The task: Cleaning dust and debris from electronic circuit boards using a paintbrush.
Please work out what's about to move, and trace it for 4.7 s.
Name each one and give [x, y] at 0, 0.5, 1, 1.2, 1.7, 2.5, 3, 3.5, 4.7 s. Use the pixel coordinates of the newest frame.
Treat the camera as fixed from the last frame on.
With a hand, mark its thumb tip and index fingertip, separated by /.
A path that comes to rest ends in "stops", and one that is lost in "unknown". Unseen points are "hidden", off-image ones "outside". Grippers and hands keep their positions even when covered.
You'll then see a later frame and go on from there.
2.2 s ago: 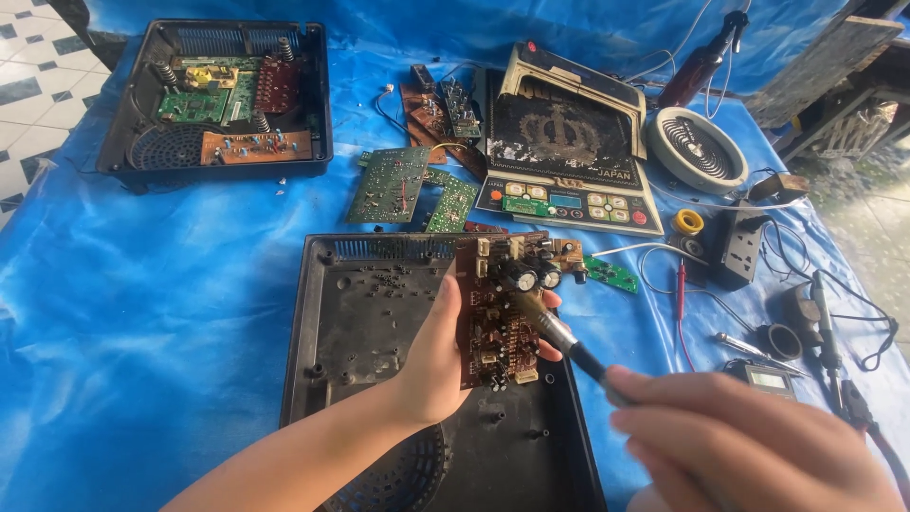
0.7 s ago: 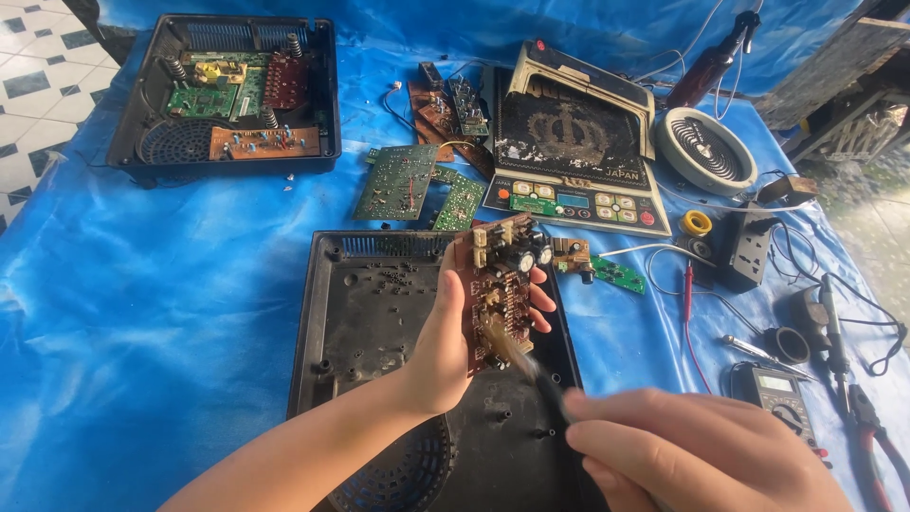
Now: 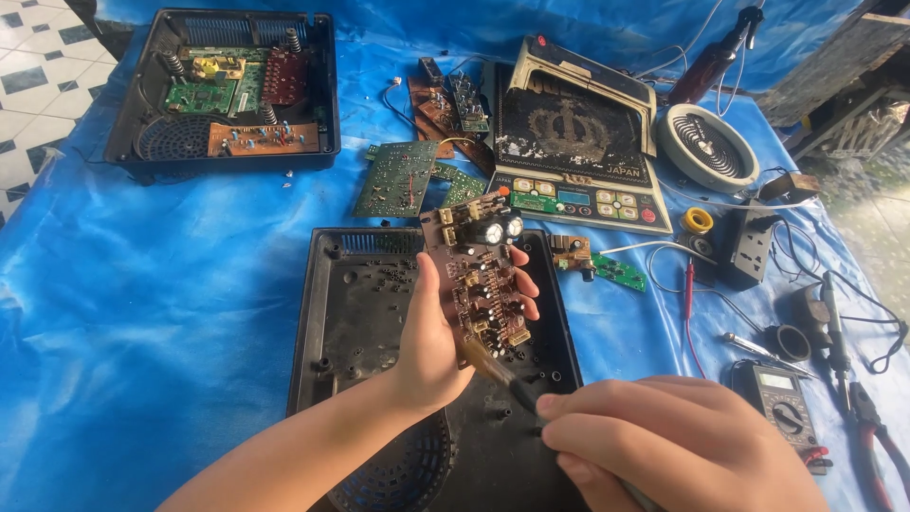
brown circuit board with two large capacitors: [476, 280] [489, 287] [503, 294] [507, 298] [509, 296] [498, 287] [498, 286] [506, 293] [486, 270]
paintbrush with black handle: [529, 398] [603, 402] [595, 401] [631, 369] [592, 404] [588, 342] [591, 423] [599, 332] [548, 416]
left hand: [422, 255]/[522, 265] [436, 254]/[543, 274] [458, 253]/[554, 267] [467, 258]/[564, 279] [464, 255]/[558, 271] [456, 239]/[541, 251] [457, 242]/[549, 256] [466, 253]/[548, 255] [447, 240]/[518, 245]
right hand: [565, 443]/[554, 435] [621, 386]/[594, 401] [634, 416]/[608, 405] [679, 404]/[670, 379] outside/[608, 470] [621, 441]/[606, 428] outside/[607, 483] [653, 422]/[601, 422] outside/[522, 451]

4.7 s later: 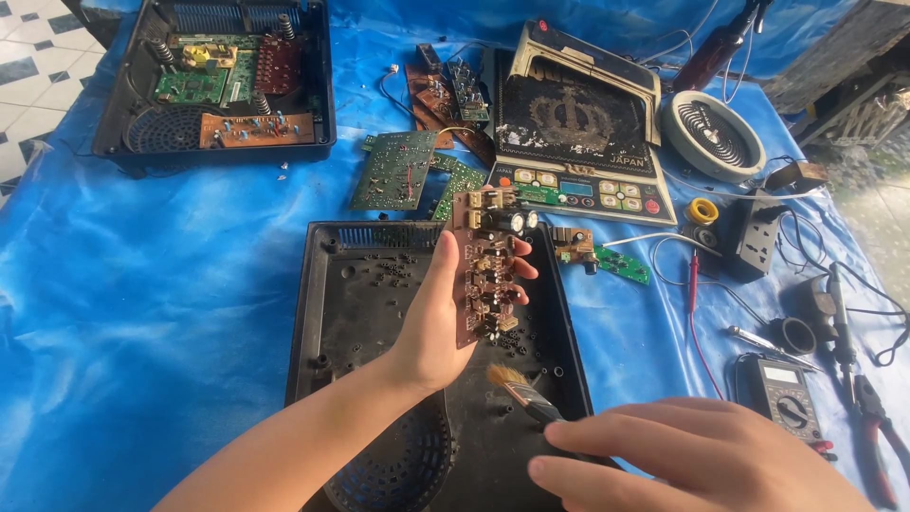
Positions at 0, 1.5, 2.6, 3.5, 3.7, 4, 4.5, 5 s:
brown circuit board with two large capacitors: [486, 266] [477, 269] [424, 240] [333, 199] [315, 195] [307, 189] [289, 187] [301, 195]
paintbrush with black handle: [552, 418] [582, 364] [501, 401] [512, 325] [480, 411] [459, 365] [444, 395] [458, 355]
left hand: [445, 235]/[519, 240] [424, 240]/[520, 249] [361, 207]/[442, 190] [276, 174]/[337, 129] [264, 168]/[315, 129] [259, 162]/[304, 122] [224, 168]/[264, 125] [237, 171]/[272, 128]
right hand: outside/[525, 454] [611, 416]/[563, 434] outside/[507, 457] [595, 409]/[527, 398] [579, 470]/[518, 468] [566, 434]/[498, 429] [516, 505]/[458, 479] [541, 451]/[480, 441]

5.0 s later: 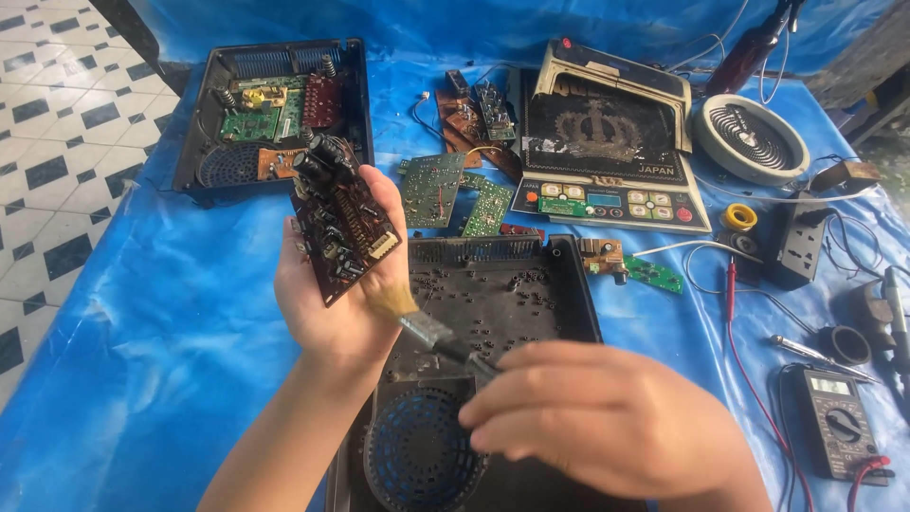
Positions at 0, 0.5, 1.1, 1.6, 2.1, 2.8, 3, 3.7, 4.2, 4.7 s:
brown circuit board with two large capacitors: [344, 225] [353, 229] [391, 258] [411, 260] [422, 256] [420, 261] [442, 275] [484, 337] [475, 331] [471, 329]
paintbrush with black handle: [472, 360] [564, 275] [466, 353] [580, 339] [530, 389] [519, 407] [583, 420] [581, 308] [525, 367] [543, 357]
left hand: [293, 208]/[320, 172] [302, 210]/[337, 170] [325, 233]/[385, 185] [354, 234]/[421, 197] [361, 231]/[439, 198] [363, 236]/[434, 206] [380, 239]/[470, 227] [465, 293]/[498, 283] [448, 293]/[478, 270] [445, 299]/[473, 272]
right hand: [539, 440]/[492, 433] [598, 347]/[568, 346] [407, 483]/[393, 481] [528, 364]/[493, 375] [488, 381]/[472, 394] [470, 425]/[505, 429] outside/[640, 509] [649, 320]/[631, 319] [555, 406]/[539, 404] [582, 380]/[568, 368]

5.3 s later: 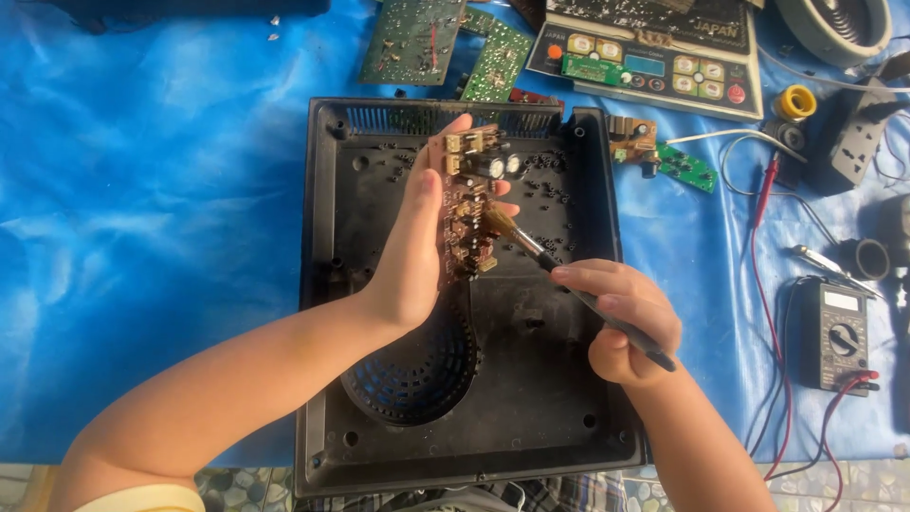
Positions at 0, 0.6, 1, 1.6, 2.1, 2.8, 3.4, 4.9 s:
paintbrush with black handle: [566, 277] [553, 282] [560, 285] [569, 302] [563, 300] [573, 283] [553, 301] [570, 274]
left hand: [432, 175]/[468, 120] [438, 175]/[494, 115] [432, 159]/[485, 121] [438, 173]/[496, 136] [427, 182]/[478, 134] [415, 170]/[463, 122] [419, 166]/[468, 124] [412, 181]/[465, 129]
right hand: [614, 334]/[604, 302] [608, 362]/[604, 332] [614, 340]/[588, 321] [641, 308]/[616, 299] [617, 304]/[601, 302] [631, 314]/[603, 303] [608, 336]/[574, 333] [634, 367]/[581, 327]

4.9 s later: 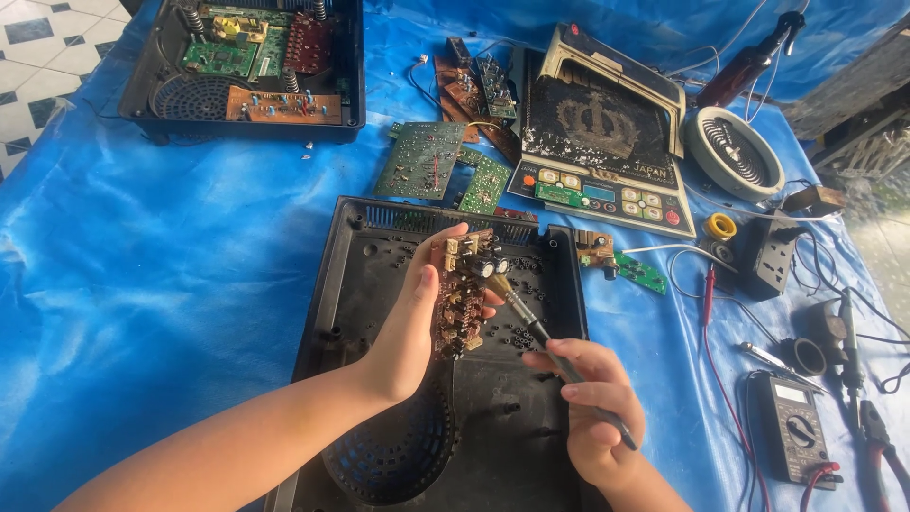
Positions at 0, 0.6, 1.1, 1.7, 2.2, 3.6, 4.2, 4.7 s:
paintbrush with black handle: [552, 350] [555, 371] [539, 381] [539, 400] [540, 394] [547, 386] [550, 399] [516, 414]
left hand: [429, 271]/[467, 236] [428, 277]/[464, 238] [416, 260]/[461, 230] [416, 261]/[464, 233] [427, 275]/[469, 241] [455, 293]/[492, 253] [476, 310]/[497, 260] [431, 275]/[445, 225]
right hand: [609, 428]/[563, 397] [573, 446]/[573, 413] [548, 454]/[542, 435] [575, 478]/[549, 443] [596, 452]/[560, 436] [620, 475]/[554, 433] [634, 485]/[564, 450] [576, 458]/[527, 449]

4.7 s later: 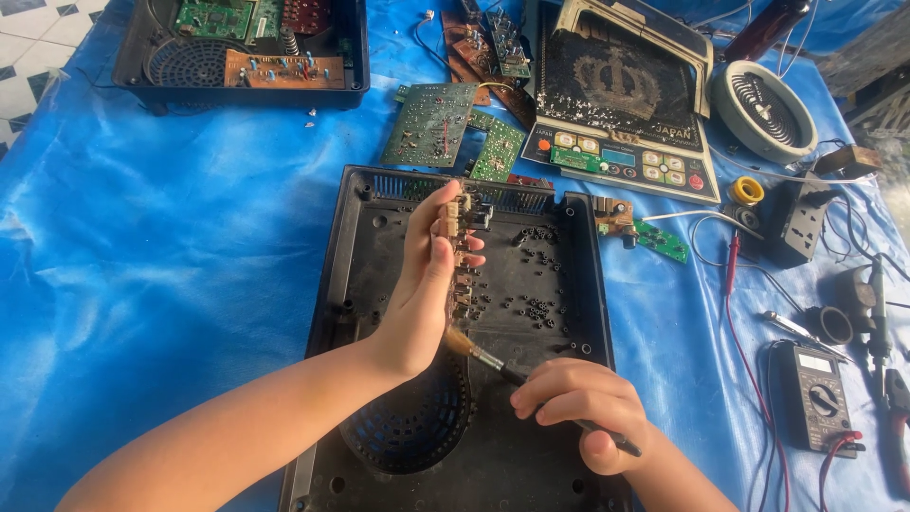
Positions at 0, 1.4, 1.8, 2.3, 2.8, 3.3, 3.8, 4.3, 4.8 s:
brown circuit board with two large capacitors: [461, 256] [478, 269] [481, 275] [472, 267] [488, 276] [487, 277] [481, 275] [483, 275] [490, 283]
paintbrush with black handle: [532, 388] [561, 373] [578, 341] [559, 370] [561, 348] [573, 347] [554, 379] [568, 350] [583, 354]
left hand: [442, 245]/[455, 192] [445, 237]/[476, 198] [449, 237]/[483, 194] [439, 237]/[472, 192] [456, 244]/[493, 203] [458, 247]/[497, 207] [453, 242]/[489, 204] [457, 239]/[488, 204] [472, 240]/[493, 215]
right hand: [595, 433]/[542, 423] [637, 388]/[572, 384] [611, 375]/[593, 367] [596, 379]/[573, 391] [588, 410]/[562, 394] [605, 399]/[598, 378] [607, 407]/[558, 401] [636, 384]/[574, 379] [666, 371]/[593, 373]

